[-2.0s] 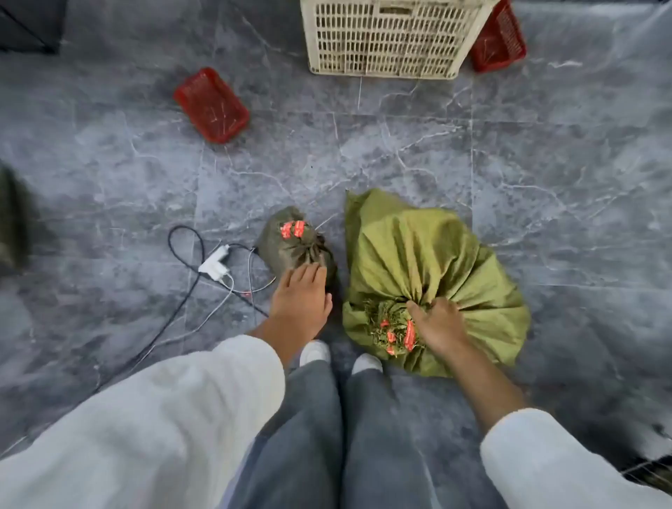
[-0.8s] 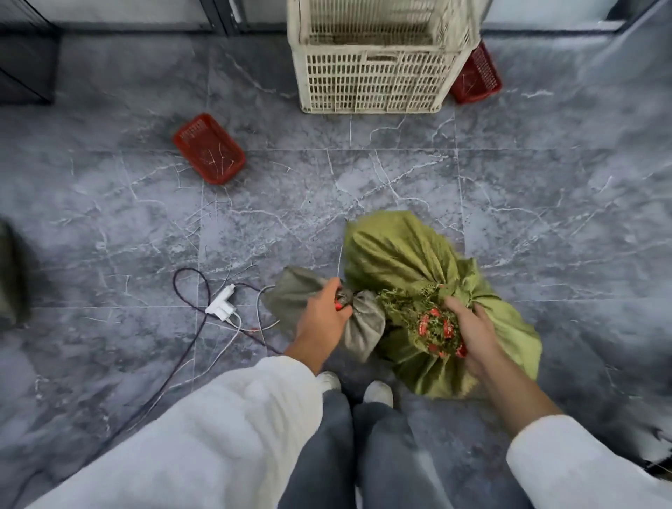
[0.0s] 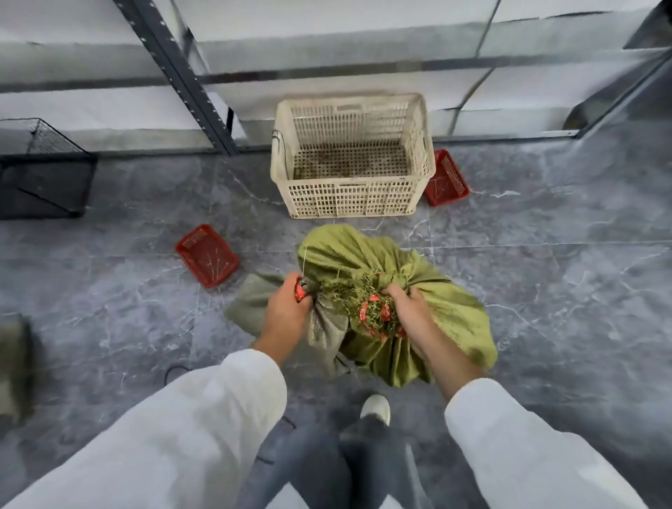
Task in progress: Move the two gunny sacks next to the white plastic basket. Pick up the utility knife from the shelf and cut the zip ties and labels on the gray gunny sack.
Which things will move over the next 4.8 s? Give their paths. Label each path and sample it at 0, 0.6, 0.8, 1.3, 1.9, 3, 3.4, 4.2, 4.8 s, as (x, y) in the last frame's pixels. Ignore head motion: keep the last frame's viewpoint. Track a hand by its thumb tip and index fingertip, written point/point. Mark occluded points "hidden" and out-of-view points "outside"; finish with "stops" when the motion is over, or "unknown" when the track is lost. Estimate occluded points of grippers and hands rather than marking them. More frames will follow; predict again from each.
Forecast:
small gray gunny sack: (289, 315) (317, 217) (326, 218) (324, 246) (328, 260) stops
large green gunny sack: (394, 302) (408, 223) (409, 217) (409, 233) (401, 243) stops
white zip tie: (304, 264) (344, 183) (355, 189) hidden hidden hidden hidden hidden hidden
left hand: (308, 295)/(309, 283) (333, 209)/(338, 195) (345, 212)/(348, 200) (357, 235)/(352, 222) (348, 122)/(338, 113) outside outside outside outside
right hand: (387, 285)/(403, 283) (400, 190)/(421, 196) (402, 195)/(421, 202) (392, 228)/(418, 234) (410, 110)/(414, 102) outside outside outside outside

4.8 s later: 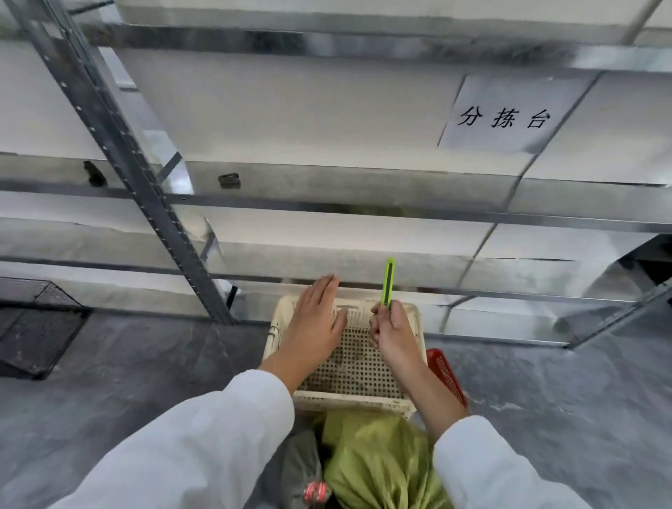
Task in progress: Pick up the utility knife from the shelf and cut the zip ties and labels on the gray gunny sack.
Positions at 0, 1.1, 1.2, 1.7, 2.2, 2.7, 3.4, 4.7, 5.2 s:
small gray gunny sack: (297, 472) (297, 472) (297, 472) (311, 497) (307, 497) (306, 498) (307, 497) (309, 506) (294, 489)
lime green utility knife: (388, 285) (363, 437) (359, 447) (335, 455) (337, 500) outside outside outside outside
white zip tie: hidden hidden hidden hidden (312, 481) (310, 493) (312, 497) (312, 491) (299, 474)
left hand: (344, 307)/(336, 274) outside/(289, 464) outside/(294, 476) (318, 470)/(313, 458) (308, 463)/(308, 463) (304, 479)/(306, 476) (305, 483)/(306, 480) (301, 473)/(303, 467) (280, 462)/(283, 464)
right hand: (380, 304)/(371, 313) (353, 479)/(341, 476) (351, 482)/(341, 483) (325, 461)/(319, 466) (315, 496)/(313, 500) outside outside (316, 508)/outside outside

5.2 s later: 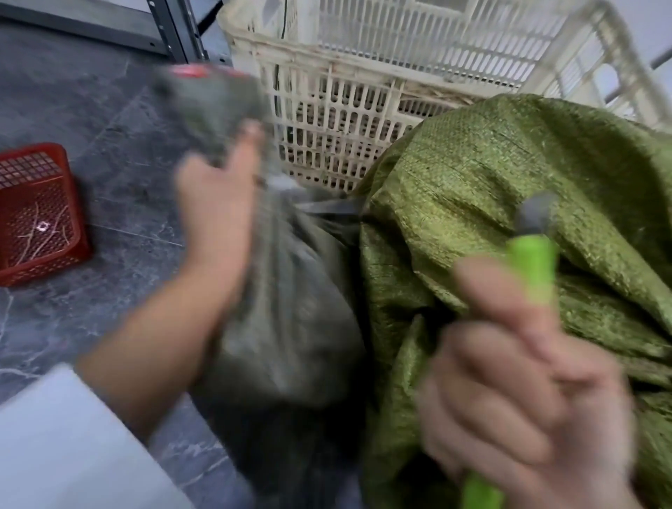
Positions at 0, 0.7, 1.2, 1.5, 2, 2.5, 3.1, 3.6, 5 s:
small gray gunny sack: (284, 304) (328, 310) (315, 285) (328, 275) (328, 275) (328, 275) (328, 275) (329, 307) (327, 323)
lime green utility knife: (514, 352) (440, 330) (481, 67) hidden (124, 113) (42, 227) (38, 111) outside (627, 123)
white zip tie: (310, 199) (342, 247) (255, 143) (151, 19) (95, 72) outside hidden hidden hidden
left hand: (248, 126)/(259, 144) (319, 143)/(325, 150) outside outside (100, 137)/(101, 123) outside (109, 179)/(111, 168) outside/(429, 50) (384, 149)/(386, 117)
right hand: (422, 285)/(455, 303) (427, 237)/(428, 278) outside unknown

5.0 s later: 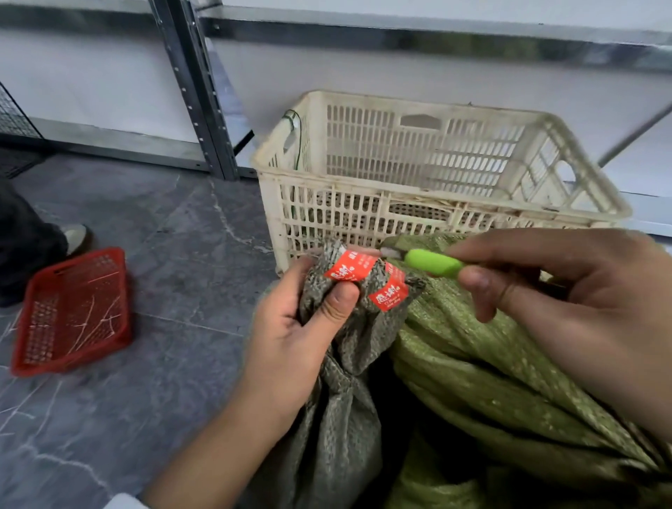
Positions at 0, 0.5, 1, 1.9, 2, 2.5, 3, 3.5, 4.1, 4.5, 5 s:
small gray gunny sack: (334, 399) (327, 402) (329, 403) (325, 405) (331, 405) (331, 406) (326, 410) (321, 412) (325, 399) stops
lime green utility knife: (472, 270) (470, 298) (477, 300) (456, 312) (454, 306) (449, 287) (486, 267) (475, 274) (493, 269) (475, 274) (479, 273)
left hand: (353, 276)/(359, 248) (363, 285)/(371, 262) (360, 295)/(379, 266) (369, 304)/(381, 276) (373, 301)/(389, 274) (362, 293)/(374, 279) (380, 302)/(374, 298) (382, 310)/(375, 304) (367, 308)/(364, 289) stops
right hand: (461, 277)/(433, 243) (435, 292)/(417, 253) (448, 307)/(419, 252) (435, 322)/(408, 252) (434, 315)/(418, 233) (429, 283)/(417, 260) (459, 274)/(425, 281) (440, 280)/(410, 288) (447, 275)/(422, 275) (432, 279)/(409, 281) (436, 278)/(411, 280)

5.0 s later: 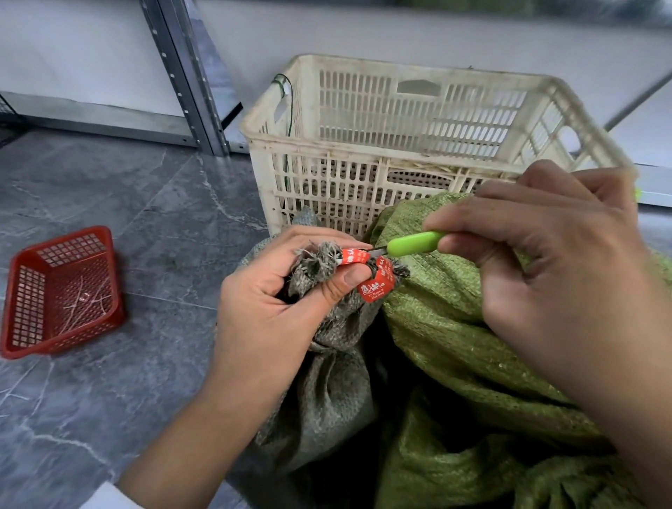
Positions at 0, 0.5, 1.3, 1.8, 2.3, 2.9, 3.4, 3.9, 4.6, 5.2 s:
lime green utility knife: (494, 225) (489, 229) (468, 256) (487, 198) (477, 258) (453, 268) (445, 266) (447, 255) (447, 263) (448, 262)
left hand: (365, 269)/(365, 251) (376, 278)/(372, 259) (390, 309)/(382, 282) (403, 332)/(397, 309) (341, 279)/(338, 263) (324, 272)/(321, 259) (316, 267)/(327, 261) (355, 285)/(347, 253) (368, 292)/(356, 266) (346, 286)/(337, 261)
right hand: (445, 233)/(418, 236) (462, 222)/(427, 230) (447, 258)/(413, 271) (462, 208)/(431, 200) (451, 261)/(427, 242) (426, 268)/(403, 269) (422, 267)/(398, 267) (428, 246)/(407, 252) (432, 258)/(405, 253) (433, 250)/(408, 252)

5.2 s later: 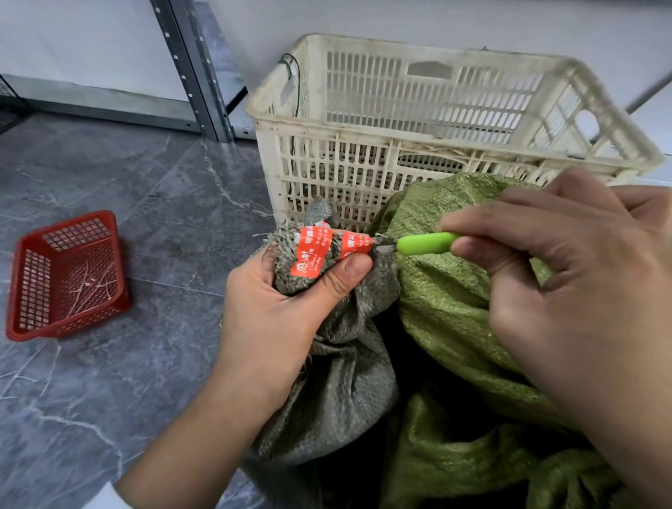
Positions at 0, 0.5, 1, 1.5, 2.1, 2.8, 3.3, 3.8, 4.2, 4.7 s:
small gray gunny sack: (334, 357) (335, 361) (327, 366) (315, 360) (328, 367) (330, 365) (326, 371) (337, 376) (336, 373) (331, 375)
lime green utility knife: (472, 239) (468, 241) (469, 247) (601, 134) (477, 250) (473, 253) (465, 252) (447, 262) (430, 227) (422, 228)
left hand: (362, 266)/(350, 241) (367, 267)/(359, 242) (390, 284)/(376, 262) (398, 295)/(383, 272) (380, 283)/(369, 262) (388, 286)/(376, 267) (411, 317)/(398, 282) (389, 301)/(385, 269) (391, 284)/(373, 253) (378, 277)/(366, 250)
right hand: (457, 227)/(429, 230) (454, 224)/(428, 233) (450, 234)/(423, 242) (531, 206)/(501, 173) (468, 248)/(439, 247) (464, 248)/(433, 246) (461, 237)/(425, 229) (455, 234)/(426, 246) (455, 220)/(386, 233) (413, 280)/(385, 233)

